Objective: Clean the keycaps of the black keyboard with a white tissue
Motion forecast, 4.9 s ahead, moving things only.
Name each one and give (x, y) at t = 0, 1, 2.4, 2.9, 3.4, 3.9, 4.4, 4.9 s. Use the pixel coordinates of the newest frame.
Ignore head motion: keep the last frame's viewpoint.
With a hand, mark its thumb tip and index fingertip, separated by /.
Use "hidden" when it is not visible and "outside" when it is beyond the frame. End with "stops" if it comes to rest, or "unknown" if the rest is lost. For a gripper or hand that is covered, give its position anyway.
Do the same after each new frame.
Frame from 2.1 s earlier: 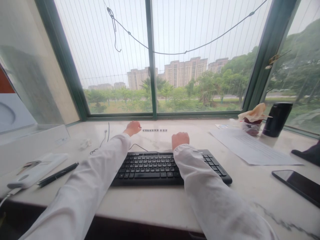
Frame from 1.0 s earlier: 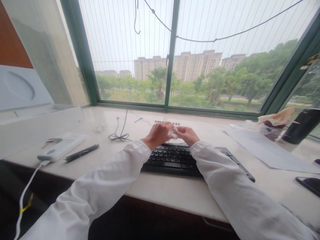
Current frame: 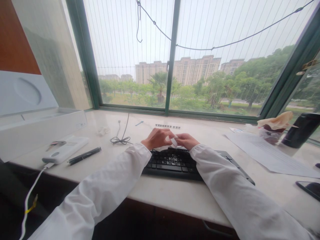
white tissue: (173, 141) (178, 134) (174, 140) (175, 141) (174, 143) (181, 135) (185, 138) (190, 140)
left hand: (173, 141)/(173, 138) (179, 131)/(178, 129) (178, 133)/(172, 133) (177, 131)/(175, 130) (175, 135)/(176, 132) (175, 135)/(173, 132) (172, 131)/(170, 129) (171, 135)/(168, 139)
right hand: (173, 139)/(169, 139) (178, 128)/(174, 130) (175, 130)/(170, 135) (175, 132)/(172, 133) (173, 134)/(170, 134) (185, 128)/(182, 132) (183, 129)/(185, 126) (169, 139)/(170, 137)

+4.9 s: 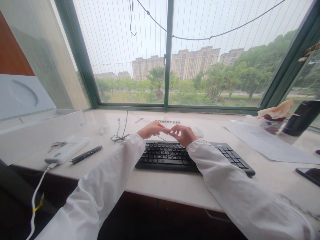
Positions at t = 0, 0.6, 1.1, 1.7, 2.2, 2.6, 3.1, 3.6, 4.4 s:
small black keycap: (170, 131) (166, 134) (161, 141) stops
left hand: (171, 130)/(168, 134) (166, 136)/(166, 135) (159, 142)/(159, 140) stops
right hand: (169, 133)/(170, 132) (167, 135)/(167, 135) (163, 142)/(161, 141) stops

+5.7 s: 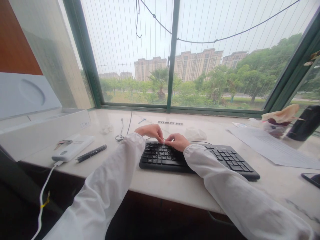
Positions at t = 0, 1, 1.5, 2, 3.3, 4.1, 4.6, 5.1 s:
white tissue: (195, 135) (195, 135) (195, 135) (195, 135) (178, 131) stops
left hand: (163, 143)/(162, 141) (151, 127)/(149, 129) (157, 120)/(156, 119) (160, 119)/(158, 119) (179, 132)/(178, 131) (178, 131)/(178, 129) (179, 130)/(178, 128) (180, 128)/(179, 126)
right hand: (166, 143)/(166, 143) (193, 131)/(197, 131) (195, 133)/(192, 133) unknown

